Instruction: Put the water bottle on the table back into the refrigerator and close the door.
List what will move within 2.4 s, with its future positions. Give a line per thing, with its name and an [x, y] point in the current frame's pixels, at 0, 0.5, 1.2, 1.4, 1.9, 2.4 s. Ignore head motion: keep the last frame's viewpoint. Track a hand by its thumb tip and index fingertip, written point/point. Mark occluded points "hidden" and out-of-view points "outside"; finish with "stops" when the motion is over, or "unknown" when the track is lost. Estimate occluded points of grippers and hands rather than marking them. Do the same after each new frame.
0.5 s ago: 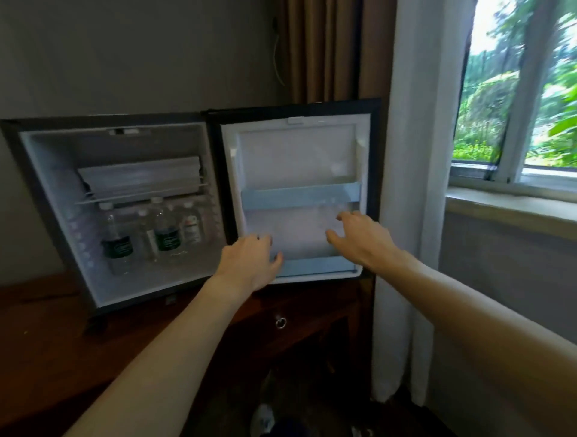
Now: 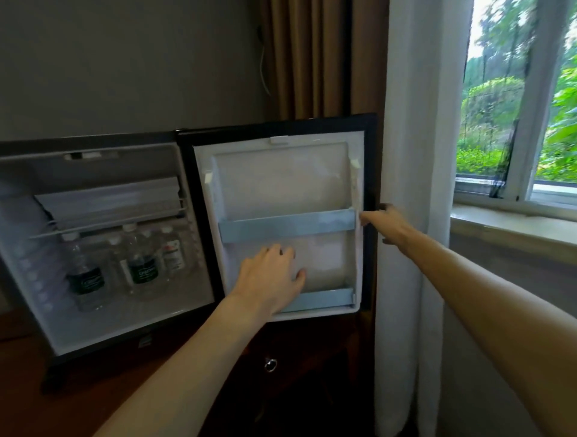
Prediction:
gray mini refrigerator door: [281, 218] [281, 224] [175, 337] [78, 354] [84, 270] [116, 243]
left hand: [305, 266]/[291, 258] [290, 277]/[275, 269] [96, 387]/[71, 363] outside outside outside
right hand: [358, 221]/[377, 208] [367, 233]/[374, 218] [229, 414]/[248, 338] outside/[92, 373] outside outside/[8, 268]

